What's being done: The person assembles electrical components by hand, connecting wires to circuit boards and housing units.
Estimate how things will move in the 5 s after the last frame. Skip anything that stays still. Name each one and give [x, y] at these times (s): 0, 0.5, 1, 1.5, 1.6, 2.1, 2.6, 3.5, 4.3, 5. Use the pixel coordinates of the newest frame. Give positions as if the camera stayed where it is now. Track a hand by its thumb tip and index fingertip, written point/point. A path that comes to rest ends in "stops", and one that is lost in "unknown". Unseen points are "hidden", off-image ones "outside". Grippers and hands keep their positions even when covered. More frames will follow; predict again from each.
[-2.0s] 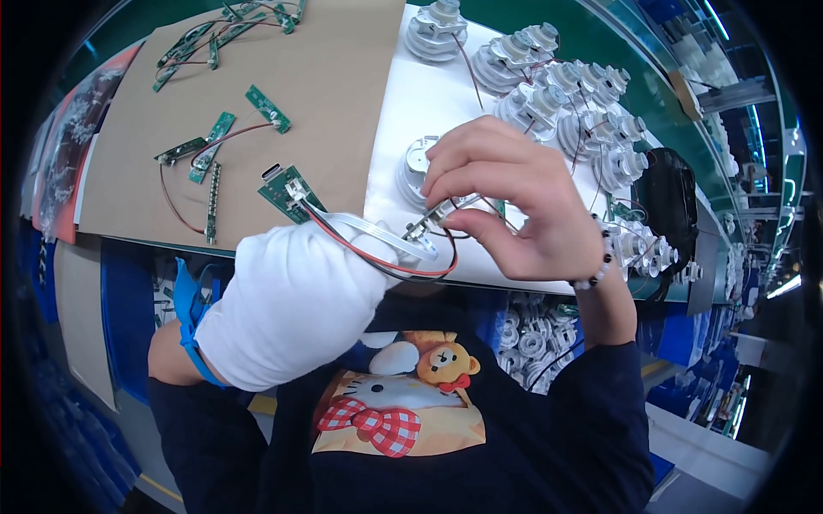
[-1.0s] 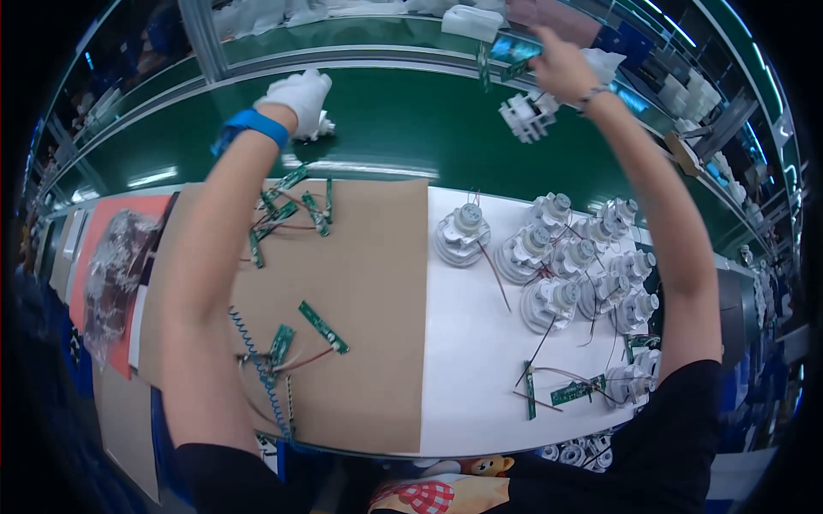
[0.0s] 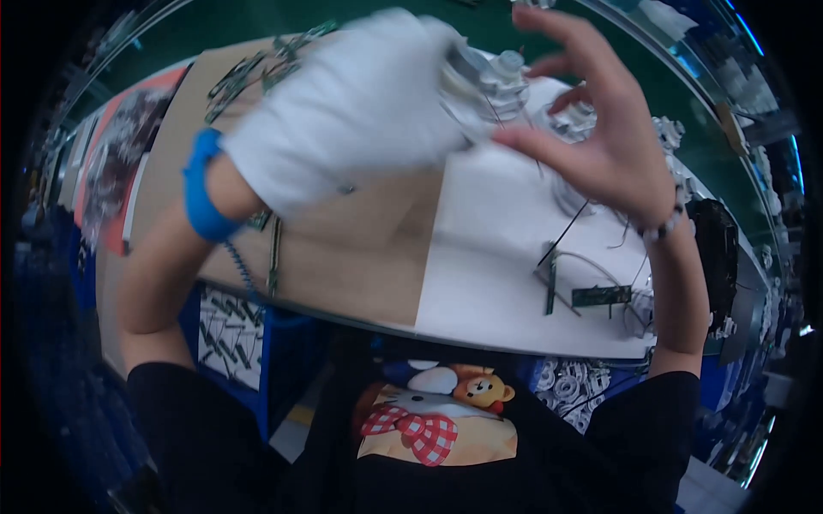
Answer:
white motor unit: [484, 87] [455, 233] [458, 228] [458, 228] [458, 228] [458, 228] [458, 228] [458, 228] [456, 230] [471, 230]
wired pair of green circuit boards: [273, 251] [273, 251] [246, 243] [363, 274] [384, 280] [347, 212] [405, 232] [365, 285] stops
left hand: [455, 117]/[445, 69] [423, 278]/[422, 194] [228, 265]/[225, 258] [293, 264]/[304, 261] [367, 290]/[369, 292] [331, 187]/[319, 188] [399, 219]/[404, 181] [330, 201]/[333, 165] [468, 246]/[483, 191] [459, 209]/[512, 208]
right hand: [509, 130]/[522, 16] [489, 266]/[505, 192] [460, 347]/[479, 291] [405, 367]/[414, 317] [397, 378]/[402, 329] [516, 262]/[515, 243] [681, 253]/[679, 248] [670, 254]/[672, 233] [536, 283]/[541, 278] [501, 289]/[496, 279]

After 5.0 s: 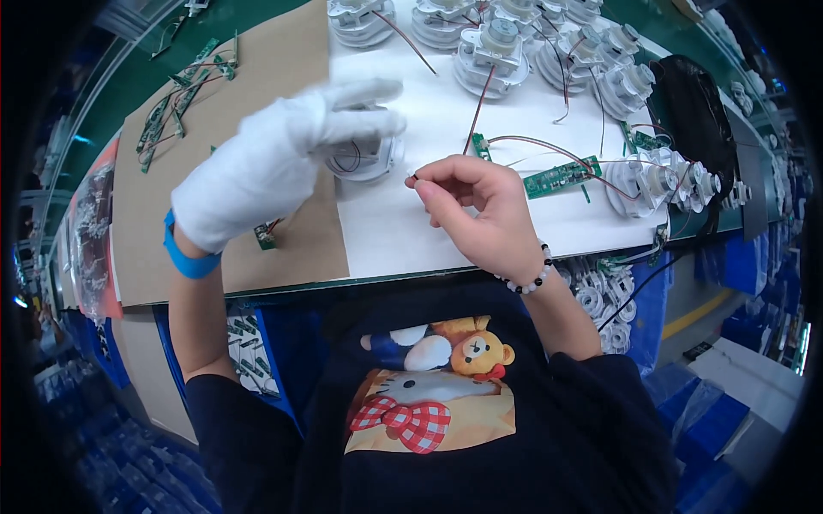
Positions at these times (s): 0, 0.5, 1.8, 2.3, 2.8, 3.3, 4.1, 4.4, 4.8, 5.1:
white motor unit: [361, 145] [380, 131] [381, 134] [385, 133] [385, 136] [386, 138] [369, 149] stops
wired pair of green circuit boards: [265, 235] [265, 235] [265, 235] [265, 235] [265, 235] [265, 235] [265, 235] [263, 178] [278, 205] [273, 199]
left hand: [328, 129]/[381, 101] [400, 105]/[356, 100] [395, 101]/[357, 105] [404, 104]/[357, 105] [376, 106]/[370, 98] [392, 102]/[372, 98] [236, 136]/[249, 112] [274, 225]/[269, 216] [301, 215]/[287, 197] [307, 218]/[296, 206]
right hand: [418, 194]/[411, 186] [405, 164]/[405, 164] [409, 161]/[409, 155] [400, 156]/[403, 156] [398, 162]/[400, 162] [399, 159]/[403, 162] [438, 216]/[421, 206] [422, 239]/[405, 238] [394, 245]/[384, 248] [369, 268]/[368, 269]

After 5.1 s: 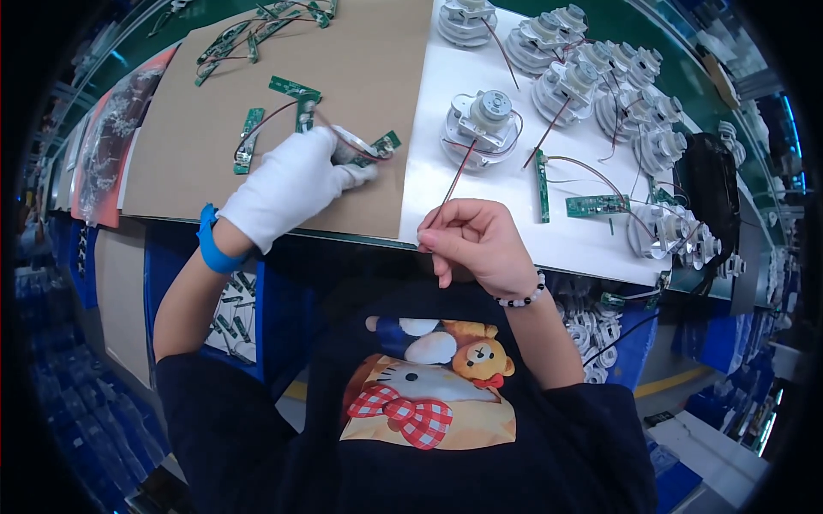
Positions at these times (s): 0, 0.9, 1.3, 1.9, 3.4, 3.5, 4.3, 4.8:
white motor unit: [481, 128] [481, 128] [481, 128] [481, 128] [481, 128] [481, 128] [481, 128] [491, 144]
wired pair of green circuit boards: [347, 141] [366, 171] [376, 182] [374, 179] [384, 191] [384, 191] [395, 216] [349, 174]
left hand: [366, 174]/[355, 161] [413, 197]/[397, 197] [425, 215]/[416, 192] [427, 216]/[420, 189] [441, 245]/[431, 224] [441, 245]/[435, 223] [415, 262]/[429, 247] [376, 200]/[372, 181]
right hand: [423, 234]/[419, 236] [451, 198]/[458, 198] [458, 208]/[467, 207] [463, 208]/[477, 208] [469, 203]/[477, 195] [463, 206]/[475, 194] [435, 227]/[428, 215] [466, 189]/[466, 179]

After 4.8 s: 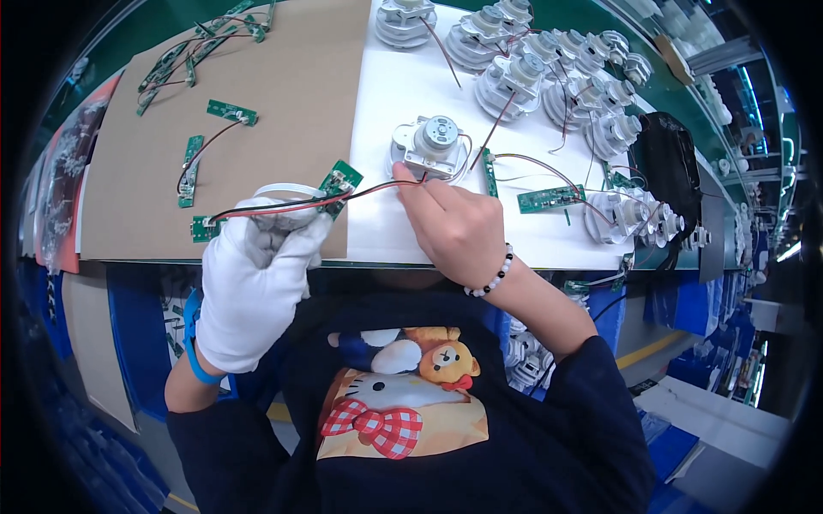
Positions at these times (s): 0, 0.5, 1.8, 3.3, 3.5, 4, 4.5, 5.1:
white motor unit: [431, 150] [410, 168] [410, 168] [478, 27] outside outside outside outside
wired pair of green circuit boards: [283, 206] [283, 193] [304, 232] outside outside outside outside outside
white motor unit with circuit boards: [612, 216] [612, 216] [612, 216] [612, 216] [612, 216] [609, 216] [607, 216] [694, 179]
left hand: [315, 226]/[310, 206] [315, 215]/[313, 197] [345, 262]/[361, 239] [309, 136]/[310, 118] [342, 155]/[339, 145] [324, 174]/[330, 154] [315, 176]/[321, 160] [317, 179]/[322, 160]
right hand: [411, 199]/[410, 189] [431, 232]/[429, 227] [427, 202]/[423, 198] outside outside outside [609, 223]/[615, 203] [755, 100]/[746, 111]

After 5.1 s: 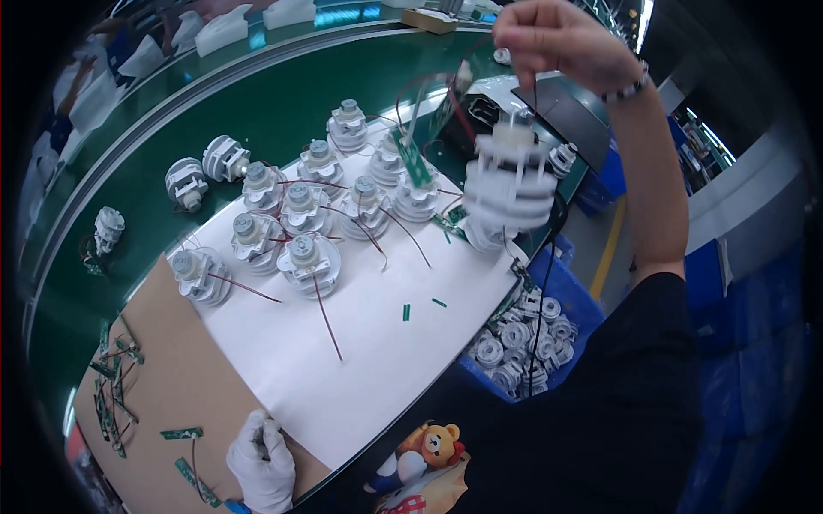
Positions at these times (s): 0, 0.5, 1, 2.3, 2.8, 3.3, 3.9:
white motor unit with circuit boards: [509, 180] [409, 51] [392, 82] [206, 173] stops
white motor unit: [186, 182] [186, 182] [186, 182] [89, 260] [87, 307] [261, 398] [247, 363]
white motor unit: [226, 158] [226, 158] [226, 158] hidden [233, 219] [360, 389] [360, 389]
left hand: [267, 430]/[257, 415] [297, 435]/[287, 423] [310, 421]/[301, 403] [307, 433]/[297, 415] [276, 429]/[240, 413] [276, 409]/[223, 382] [258, 392]/[214, 374]
right hand: [508, 34]/[508, 55] [410, 22]/[421, 22] [400, 55]/[404, 61] [118, 226]/[130, 195] [123, 112]/[120, 148] [234, 371]/[253, 385] [435, 267]/[427, 241]

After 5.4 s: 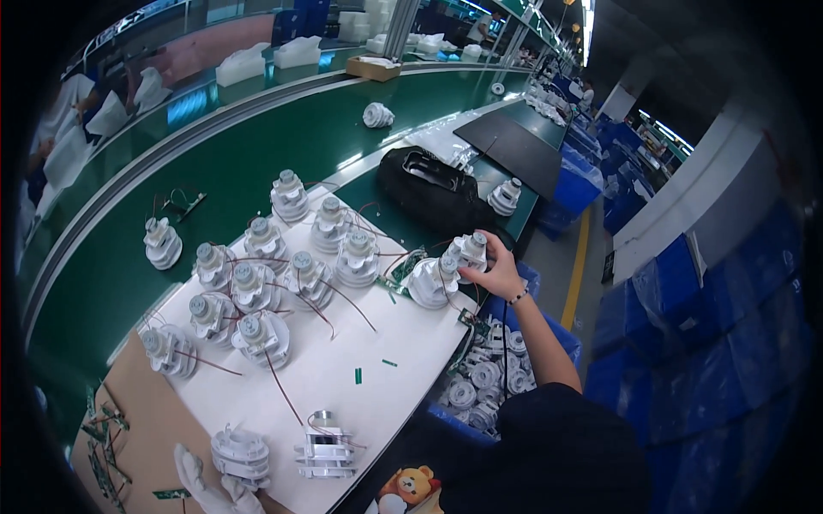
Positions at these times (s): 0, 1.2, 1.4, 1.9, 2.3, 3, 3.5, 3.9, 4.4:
white motor unit with circuit boards: [432, 281] [415, 166] [434, 168] [423, 147] [329, 93] [289, 155] [273, 168] [273, 168] hidden
white motor unit: [469, 253] [462, 327] [462, 327] [462, 327] [462, 327] [462, 327] [462, 327] [461, 321] [500, 301]
left hand: [228, 478]/[185, 453] [216, 477]/[183, 449] [213, 477]/[181, 448] [212, 472]/[182, 446] [217, 476]/[186, 449] [237, 477]/[200, 451] [210, 476]/[183, 447] [214, 467]/[185, 439] [233, 473]/[199, 448]
right hand: [461, 270]/[475, 231] [429, 178]/[455, 157] [451, 161]/[468, 141] [437, 132]/[449, 96] [327, 100]/[350, 68] [278, 166]/[301, 149] [317, 144]/[333, 121] [455, 343]/[483, 290] [483, 318]/[530, 271]

